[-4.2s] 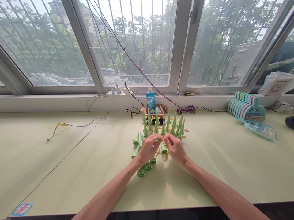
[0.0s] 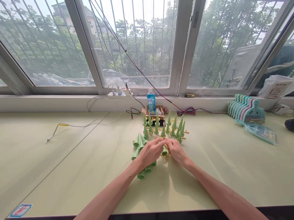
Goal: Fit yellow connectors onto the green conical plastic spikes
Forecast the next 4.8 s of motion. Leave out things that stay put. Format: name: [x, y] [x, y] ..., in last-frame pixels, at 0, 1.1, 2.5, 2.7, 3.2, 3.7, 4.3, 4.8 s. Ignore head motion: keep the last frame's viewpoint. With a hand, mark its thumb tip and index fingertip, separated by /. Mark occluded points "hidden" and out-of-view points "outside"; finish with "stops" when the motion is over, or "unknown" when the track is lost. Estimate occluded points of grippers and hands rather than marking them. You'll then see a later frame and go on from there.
green conical plastic spike: hidden [145, 141] hidden hidden [147, 140] [156, 143] [160, 142] [162, 137]
left hand: [163, 146]/[169, 145] [146, 119]/[145, 118] [151, 139]/[145, 141] [152, 142]/[145, 142] [150, 140]/[144, 143] [160, 143]/[153, 145] [164, 148]/[162, 147] [165, 149]/[160, 139]
right hand: [166, 137]/[171, 148] [167, 136]/[170, 147] [167, 137]/[171, 145] [168, 137]/[171, 145] [168, 136]/[171, 145] [167, 137]/[167, 145] [163, 144]/[162, 136] [164, 143]/[164, 133]

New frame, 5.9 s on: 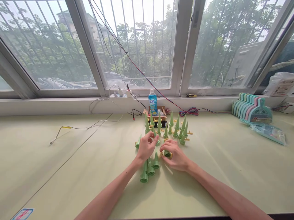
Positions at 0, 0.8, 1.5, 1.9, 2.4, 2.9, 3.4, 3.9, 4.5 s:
green conical plastic spike: [157, 139] [157, 143] stops
left hand: [159, 136]/[155, 140] [159, 140]/[155, 145] [158, 140]/[154, 146] [157, 141]/[155, 146] [157, 136]/[153, 143] [160, 140]/[152, 149] [162, 141]/[153, 150] [163, 144]/[158, 151] [160, 140]/[159, 147]
right hand: [164, 156]/[161, 155] [163, 156]/[160, 155] [162, 155]/[161, 156] [163, 154]/[161, 155] [163, 157]/[161, 157] [164, 156]/[161, 157] [163, 154]/[162, 155] [166, 144]/[165, 143] [168, 143]/[165, 141]

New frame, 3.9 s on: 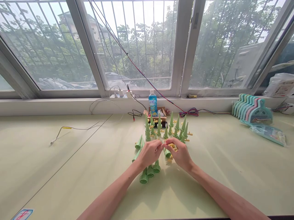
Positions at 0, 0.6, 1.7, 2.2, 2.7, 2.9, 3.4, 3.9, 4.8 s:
left hand: [163, 145]/[158, 152] [160, 141]/[159, 148] [156, 137]/[154, 136] [157, 140]/[157, 143] [158, 138]/[156, 143] [160, 138]/[157, 143] [161, 139]/[157, 144] [162, 140]/[157, 145] [163, 143]/[159, 146]

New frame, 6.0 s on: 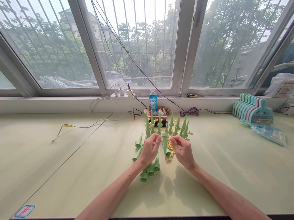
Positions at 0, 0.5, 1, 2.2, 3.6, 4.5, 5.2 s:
left hand: [161, 138]/[161, 141] [165, 144]/[164, 145] [165, 144]/[164, 145] [166, 144]/[164, 144] [164, 143]/[166, 137] [165, 143]/[162, 148] [165, 145]/[169, 139]
right hand: [172, 139]/[170, 142] [171, 141]/[170, 145] [171, 141]/[172, 149] [171, 141]/[170, 143] [171, 139]/[171, 146] [171, 141]/[171, 146] [172, 139]/[175, 149]

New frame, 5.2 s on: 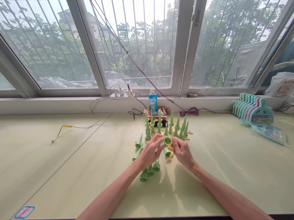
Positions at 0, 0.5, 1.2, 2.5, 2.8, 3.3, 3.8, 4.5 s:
left hand: [165, 145]/[169, 139] [160, 138]/[160, 146] [166, 145]/[165, 145] [166, 142]/[161, 150] [166, 144]/[162, 148] [166, 147]/[167, 142] [162, 144]/[169, 138] [163, 140]/[161, 148]
right hand: [172, 139]/[175, 149] [172, 140]/[172, 146] [170, 140]/[172, 147] [171, 140]/[171, 145] [171, 140]/[171, 146] [171, 140]/[172, 148] [171, 140]/[174, 149] [170, 141]/[170, 145]

